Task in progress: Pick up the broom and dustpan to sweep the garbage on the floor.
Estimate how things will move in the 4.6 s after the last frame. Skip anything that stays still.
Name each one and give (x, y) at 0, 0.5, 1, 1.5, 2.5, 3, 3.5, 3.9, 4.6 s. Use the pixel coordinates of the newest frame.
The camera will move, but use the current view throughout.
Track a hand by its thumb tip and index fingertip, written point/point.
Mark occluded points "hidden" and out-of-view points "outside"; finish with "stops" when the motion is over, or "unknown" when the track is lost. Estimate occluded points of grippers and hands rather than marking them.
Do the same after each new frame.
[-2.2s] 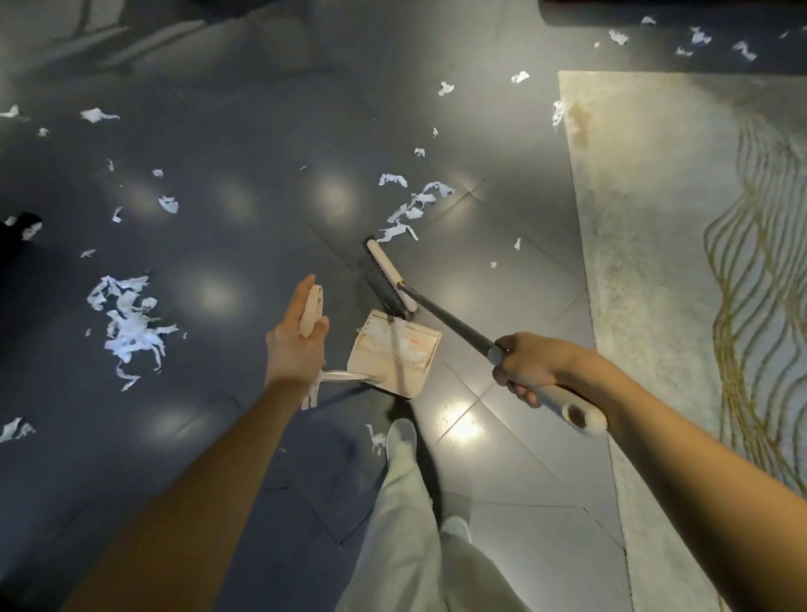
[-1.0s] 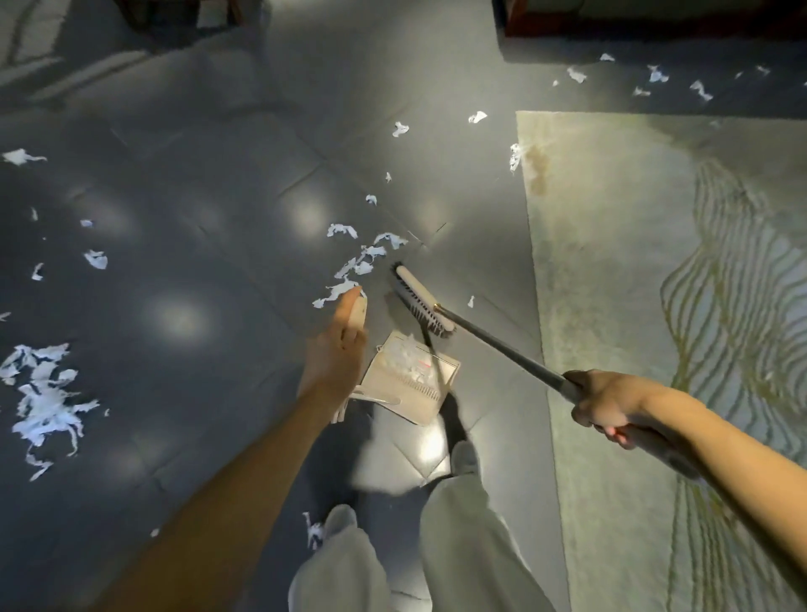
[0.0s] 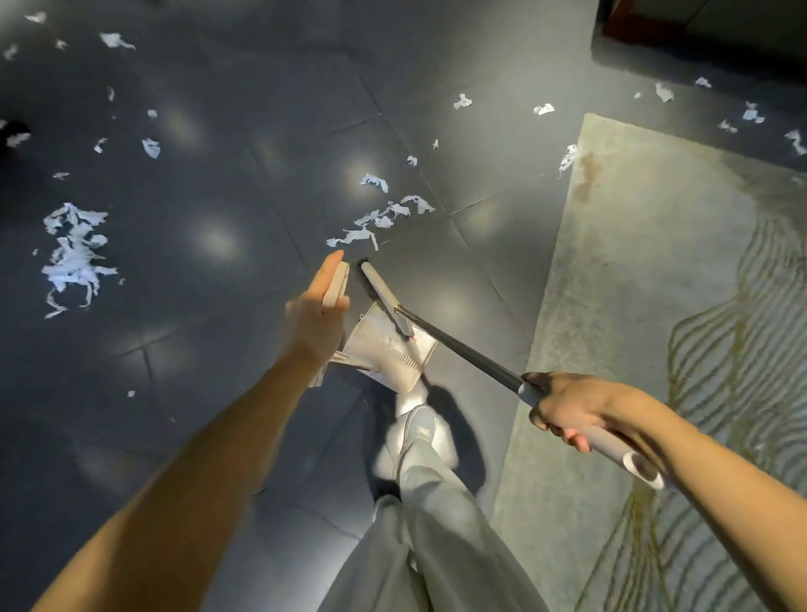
long-handled broom: (473, 357) (400, 429) (292, 580) outside outside outside outside outside outside
beige long-handled dustpan: (385, 351) (302, 497) outside outside outside outside outside outside outside
left hand: (342, 293)/(338, 245) (199, 502)/(175, 462) outside outside outside outside outside outside unknown
right hand: (547, 417)/(517, 393) (481, 457)/(474, 468) (381, 561)/(371, 564) outside outside outside outside outside outside

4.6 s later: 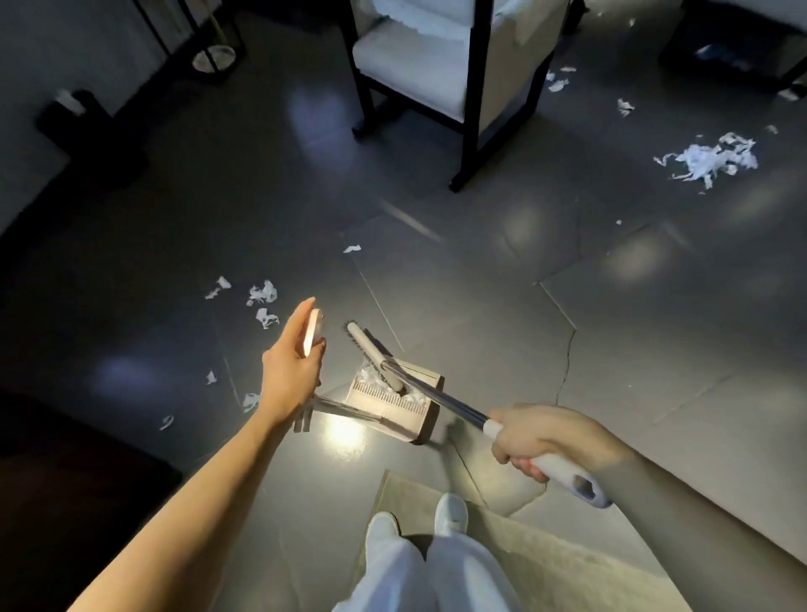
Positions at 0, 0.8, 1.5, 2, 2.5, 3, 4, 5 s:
long-handled broom: (448, 403) (209, 72) outside outside outside outside outside outside
beige long-handled dustpan: (391, 404) (144, 68) outside outside outside outside outside outside
wad of crumpled white paper: (382, 379) (133, 49) outside outside outside outside outside outside
left hand: (319, 336)/(310, 295) (48, 26)/outside outside outside outside outside outside outside
right hand: (500, 450)/(493, 447) (258, 111)/(256, 107) outside outside outside outside outside outside

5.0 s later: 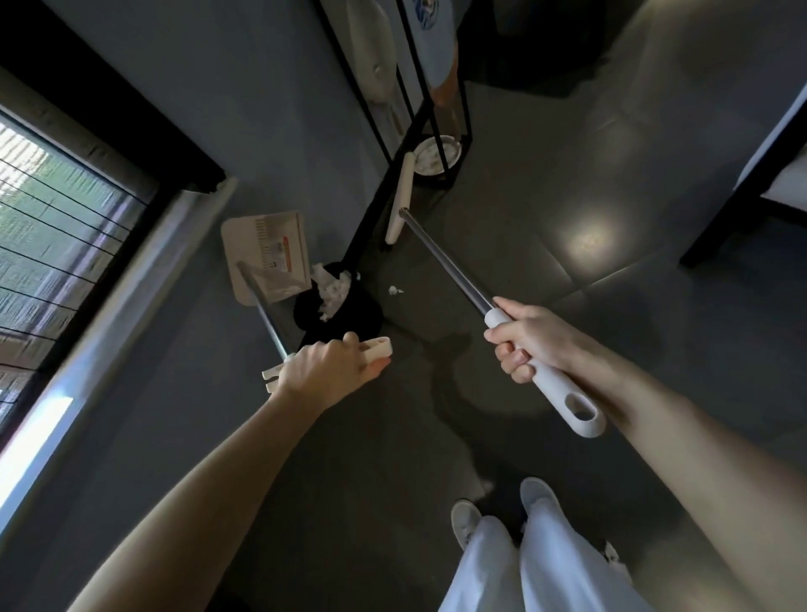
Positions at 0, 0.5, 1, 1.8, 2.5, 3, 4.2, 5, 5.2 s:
long-handled broom: (454, 271) (455, 269) (418, 256) outside hidden hidden hidden hidden hidden
beige long-handled dustpan: (266, 262) (288, 273) (293, 350) outside hidden hidden hidden hidden hidden
left hand: (383, 356)/(346, 348) (354, 300)/(315, 301) (279, 234)/(279, 158) outside unknown
right hand: (484, 334)/(487, 295) (483, 330)/(484, 293) (448, 336)/(445, 295) outside unknown

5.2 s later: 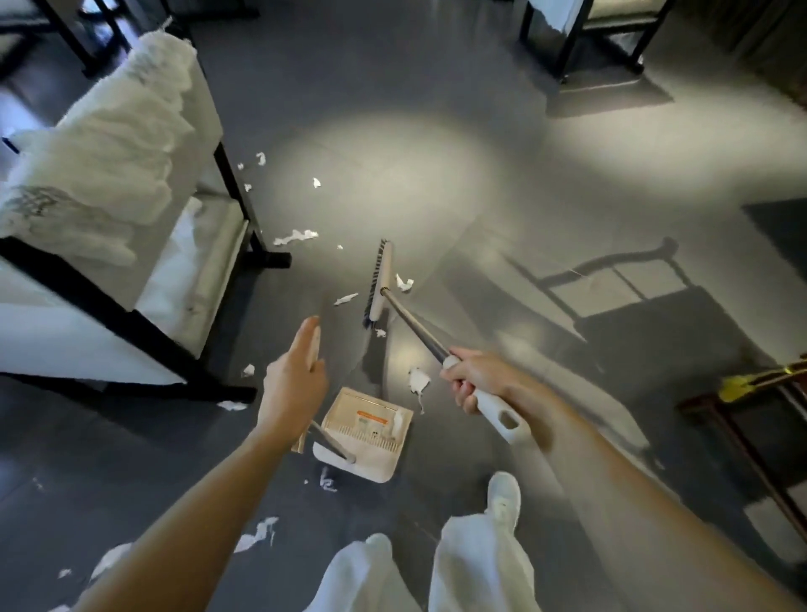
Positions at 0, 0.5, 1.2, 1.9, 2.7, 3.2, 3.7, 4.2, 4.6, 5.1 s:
long-handled broom: (420, 331) (503, 322) (489, 339) (412, 216) (467, 192) (446, 199) (375, 119) (346, 110) (354, 88) (331, 105)
beige long-handled dustpan: (361, 435) (454, 399) (442, 373) (406, 255) (414, 218) (398, 199) (350, 146) (334, 112) (333, 101) (327, 101)
left hand: (316, 360)/(314, 316) (393, 369)/(381, 330) (386, 360)/(366, 327) (359, 251)/(334, 223) (374, 199)/(357, 173) (368, 171)/(356, 150) (315, 134)/(294, 112) (299, 111)/(276, 96) (296, 98)/(276, 80) (298, 102)/(273, 87)
right hand: (442, 379)/(437, 361) (553, 357)/(527, 352) (557, 349)/(516, 333) (454, 226)/(441, 229) (519, 191)/(491, 197) (498, 188)/(469, 198) (410, 123)/(396, 127) (373, 102)/(363, 115) (388, 73)/(371, 83) (359, 96)/(348, 105)

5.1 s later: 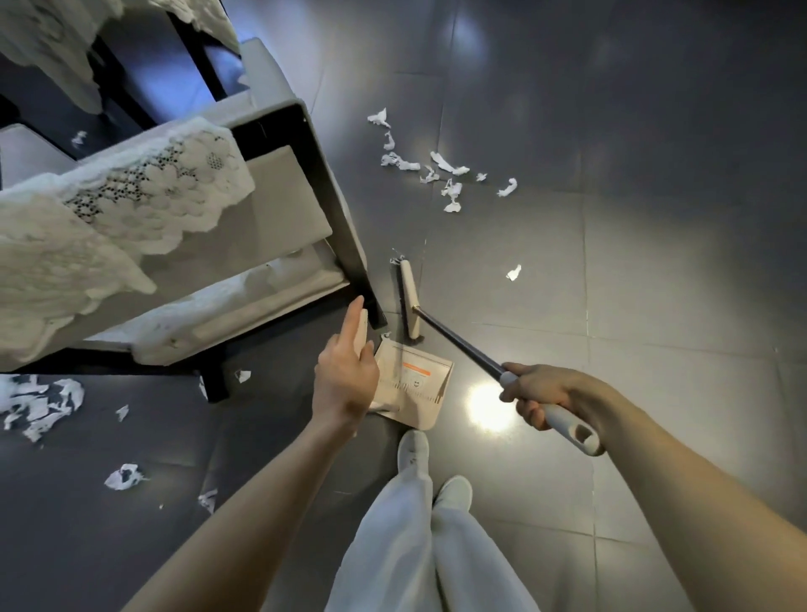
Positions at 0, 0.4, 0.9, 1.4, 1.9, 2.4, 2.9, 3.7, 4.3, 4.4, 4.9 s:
long-handled broom: (467, 348) (458, 380) (568, 269) (599, 219) (569, 169) (470, 168) (524, 108) (545, 31) (586, 35) (593, 32) (584, 48)
beige long-handled dustpan: (407, 385) (392, 387) (470, 306) (548, 223) (530, 208) (455, 191) (452, 146) (511, 70) (531, 48) stops
cluster of torn white paper scraps: (435, 170) (435, 170) (435, 170) (435, 170) (435, 170) (435, 170) (435, 170) (435, 170) (444, 123) (454, 114) (480, 78)
left hand: (366, 343)/(354, 294) (358, 337)/(347, 290) (437, 259)/(442, 210) (518, 180)/(517, 135) (475, 190)/(454, 144) (408, 175)/(378, 143) (412, 124)/(387, 84) (472, 51)/(454, 15) (499, 20)/outside (505, 20)/outside (510, 9)/outside
right hand: (507, 396)/(498, 366) (514, 430)/(497, 413) (625, 321)/(608, 291) (658, 242)/(628, 239) (633, 186)/(598, 178) (519, 185)/(498, 185) (582, 114)/(553, 113) (589, 36)/(563, 44) (645, 39)/(606, 44) (651, 40)/(617, 43) (622, 61)/(599, 68)

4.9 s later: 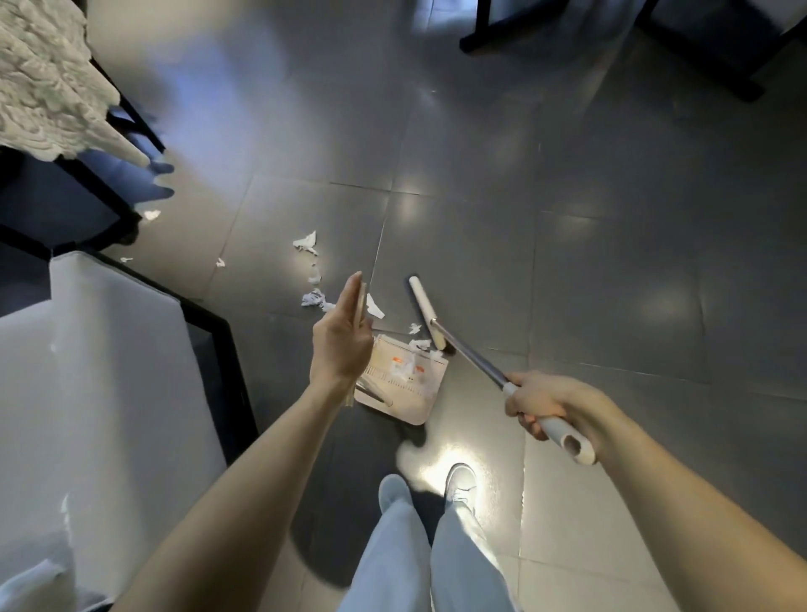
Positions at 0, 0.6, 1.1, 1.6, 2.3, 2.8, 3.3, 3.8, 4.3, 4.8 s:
long-handled broom: (474, 358) (430, 315) (400, 275) (378, 202) (304, 190) (265, 126) (180, 78) (196, 89) (115, 52) (60, 30)
beige long-handled dustpan: (398, 380) (362, 373) (365, 304) (355, 286) (277, 224) (243, 168) (198, 125) (186, 121) (124, 100) (71, 77)
cluster of torn white paper scraps: (371, 307) (325, 306) (320, 222) (319, 214) (259, 198) (239, 171) (198, 139) (189, 128) (127, 114) (75, 90)
left hand: (364, 318)/(353, 273) (315, 327)/(287, 284) (301, 273)/(261, 243) (286, 266)/(243, 240) (219, 205)/(175, 179) (181, 160)/(135, 138) (127, 131)/(79, 121) (112, 123)/(65, 115) (59, 103)/(3, 91) (17, 89)/outside
right hand: (515, 410)/(494, 384) (487, 354)/(462, 322) (456, 291)/(435, 291) (435, 209)/(412, 212) (346, 182)/(332, 195) (313, 104)/(289, 122) (216, 59)/(204, 78) (229, 55)/(219, 82) (155, 30)/(144, 47) (93, 12)/(91, 29)

